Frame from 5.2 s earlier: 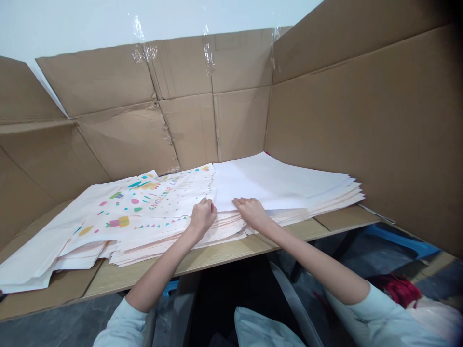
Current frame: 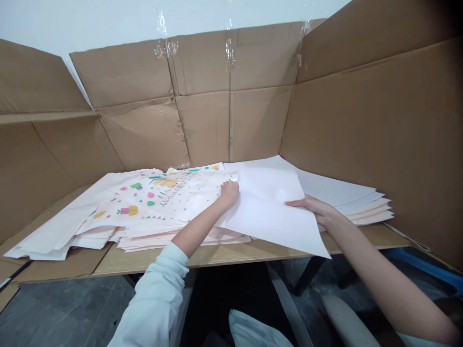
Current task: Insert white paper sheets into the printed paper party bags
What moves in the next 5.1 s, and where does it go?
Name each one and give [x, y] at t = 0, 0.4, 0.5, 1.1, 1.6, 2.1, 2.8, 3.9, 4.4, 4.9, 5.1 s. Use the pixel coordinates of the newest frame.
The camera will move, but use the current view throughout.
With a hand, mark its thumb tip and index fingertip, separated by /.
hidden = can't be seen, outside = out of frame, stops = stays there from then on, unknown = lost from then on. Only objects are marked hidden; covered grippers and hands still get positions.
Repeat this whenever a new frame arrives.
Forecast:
printed birthday party bag: [177, 195] [179, 195] [180, 195] [183, 196] [202, 200] [206, 200] [208, 197] [208, 197] [218, 194] [214, 191] [212, 190]
white paper sheet: [264, 204] [257, 206] [254, 207] [246, 210] [256, 219] [266, 228] [265, 224] [261, 205] hidden hidden hidden

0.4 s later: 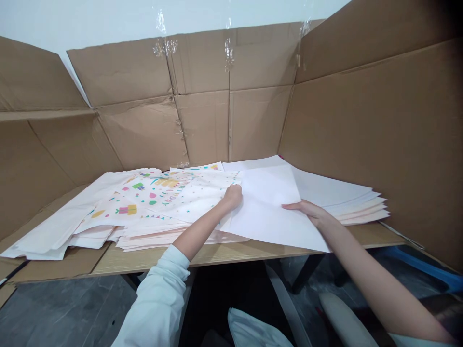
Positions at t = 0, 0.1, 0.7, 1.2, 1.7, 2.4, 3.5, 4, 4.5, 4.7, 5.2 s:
printed birthday party bag: [178, 194] [179, 195] [182, 195] [201, 200] [205, 199] [207, 197] [207, 197] [218, 193] [213, 191] stops
white paper sheet: [256, 206] [253, 206] [245, 210] [255, 218] [265, 227] [264, 223] [260, 204] hidden hidden hidden hidden

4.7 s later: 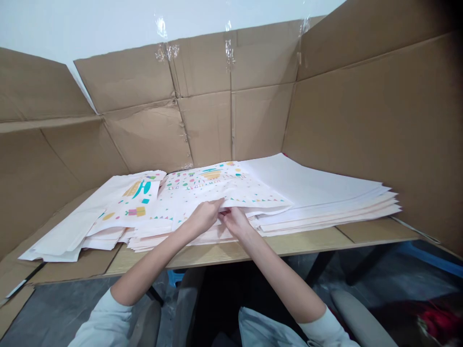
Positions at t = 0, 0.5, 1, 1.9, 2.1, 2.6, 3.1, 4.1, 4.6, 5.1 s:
printed birthday party bag: [218, 190] [217, 190] [215, 189] [215, 188] [213, 189] [212, 189] [210, 191] [200, 193] stops
printed birthday party bag: [131, 200] [131, 200] [131, 200] [131, 200] [131, 200] [131, 200] [131, 200] [130, 199] [131, 196] [137, 193]
left hand: [216, 211]/[226, 203] [212, 211]/[222, 205] [213, 213]/[222, 207] [170, 216]/[169, 207] [167, 216]/[165, 208] [166, 216]/[165, 209] [161, 217]/[162, 211] [130, 222]/[135, 218] [118, 206]/[110, 208] unknown
right hand: [224, 206]/[225, 201] [219, 206]/[221, 195] [220, 202]/[221, 189] [270, 199]/[278, 190] [271, 201]/[271, 192] [268, 203]/[267, 193] [267, 203]/[261, 192] [257, 205]/[248, 193] [260, 204]/[250, 193] [256, 206]/[243, 195]

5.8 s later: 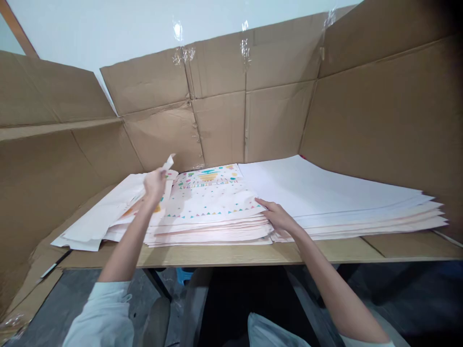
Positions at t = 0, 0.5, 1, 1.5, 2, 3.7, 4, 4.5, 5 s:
printed birthday party bag: [159, 185] [199, 204] [214, 199] [220, 191] [196, 170] [214, 191] [206, 189] [212, 188] [221, 187]
left hand: [164, 173]/[165, 173] [251, 198]/[254, 190] [184, 213]/[199, 211] [191, 203]/[191, 203] [152, 186]/[144, 192] [187, 208]/[180, 211] [214, 216]/[216, 211] [233, 202]/[215, 198] [217, 165]/[210, 172]
right hand: [264, 212]/[255, 199] [247, 189]/[247, 183] [270, 180]/[262, 168] [268, 166]/[262, 159] [264, 166]/[264, 161] [248, 215]/[250, 216] [244, 210]/[249, 206] [252, 207]/[242, 191] [240, 215]/[233, 209]

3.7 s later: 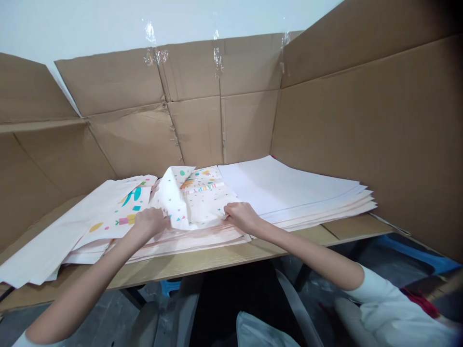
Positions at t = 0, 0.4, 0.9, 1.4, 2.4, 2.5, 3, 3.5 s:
left hand: [166, 215]/[159, 220] [195, 221]/[197, 216] [213, 205]/[195, 203] [195, 169]/[188, 176] [189, 211]/[187, 206] [175, 213]/[171, 210] unknown
right hand: [228, 216]/[230, 217] [224, 212]/[228, 207] [231, 208]/[221, 193] [221, 218]/[213, 212] unknown

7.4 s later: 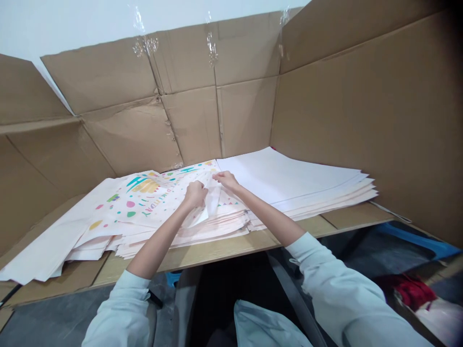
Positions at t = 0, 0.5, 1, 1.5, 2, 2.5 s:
white paper sheet: [282, 177] [282, 177] [278, 176] [280, 174] [282, 172] [250, 180]
left hand: [203, 190]/[203, 194] [197, 185]/[195, 191] [198, 188]/[199, 196] [197, 187]/[200, 195] [195, 188]/[198, 192] [192, 188]/[195, 192]
right hand: [215, 176]/[216, 181] [256, 207]/[252, 193] [262, 204]/[255, 195] [264, 196]/[259, 189] [271, 179]/[264, 174] [320, 202]/[309, 195]

